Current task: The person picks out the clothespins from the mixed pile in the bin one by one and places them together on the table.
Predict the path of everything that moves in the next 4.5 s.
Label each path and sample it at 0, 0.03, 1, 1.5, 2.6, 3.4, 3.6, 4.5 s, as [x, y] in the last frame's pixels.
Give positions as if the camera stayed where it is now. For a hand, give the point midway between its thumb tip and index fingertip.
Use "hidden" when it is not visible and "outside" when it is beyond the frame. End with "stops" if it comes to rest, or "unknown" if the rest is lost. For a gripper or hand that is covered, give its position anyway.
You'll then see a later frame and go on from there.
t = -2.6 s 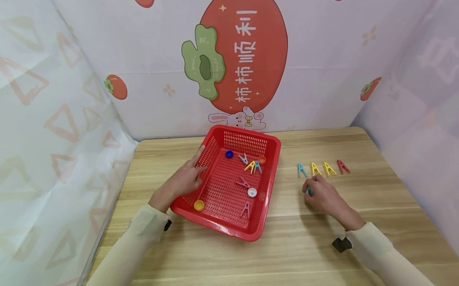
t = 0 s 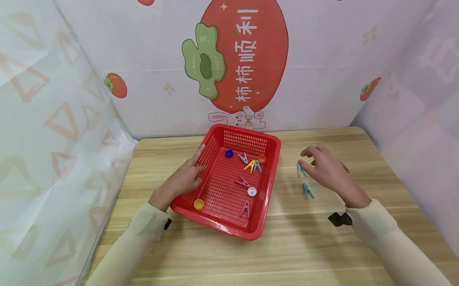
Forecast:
right hand: [302, 160] [301, 160] [282, 153] [268, 153] [238, 164] [235, 168] [235, 172] [230, 178]

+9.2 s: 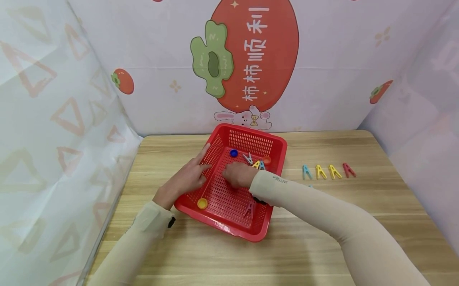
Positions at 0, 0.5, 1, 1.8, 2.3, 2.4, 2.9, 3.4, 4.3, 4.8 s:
red clothespin: hidden hidden [232, 174] [243, 170] [249, 168] [252, 167] [273, 165] [288, 165] [313, 170] [320, 175]
right hand: [229, 184] [229, 181] [232, 177] [244, 175] [247, 173] [250, 172] [272, 169] [287, 169] [316, 176] [324, 181]

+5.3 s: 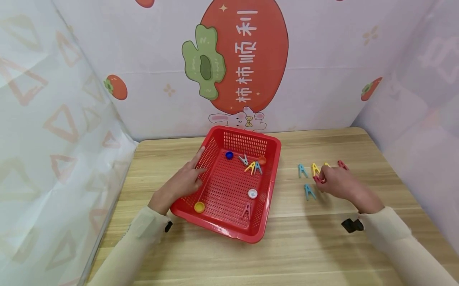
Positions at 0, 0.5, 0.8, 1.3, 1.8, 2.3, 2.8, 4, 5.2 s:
red clothespin: [318, 180] [319, 185] [319, 187] stops
right hand: [321, 186] [321, 189] [322, 192] [323, 194] [323, 196] [324, 195] [325, 196] [307, 158] [248, 146]

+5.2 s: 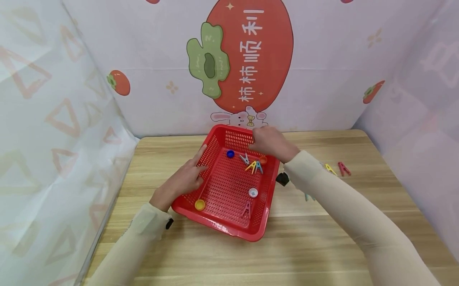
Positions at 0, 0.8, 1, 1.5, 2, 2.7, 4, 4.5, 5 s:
right hand: [250, 146] [241, 148] [239, 152] [237, 157] [232, 162] [234, 166] [233, 164] [234, 161] [241, 159]

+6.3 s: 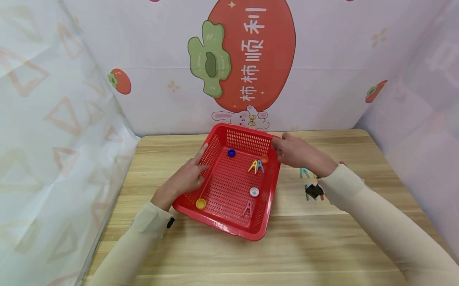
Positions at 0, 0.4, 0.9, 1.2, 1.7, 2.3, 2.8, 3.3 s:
pale gray clothespin: [280, 153] [288, 155] [303, 159] [314, 162] [329, 172] [336, 181] [340, 185] [341, 189]
right hand: [275, 156] [283, 158] [301, 164] [310, 168] [326, 176] [333, 186] [338, 190] [339, 193]

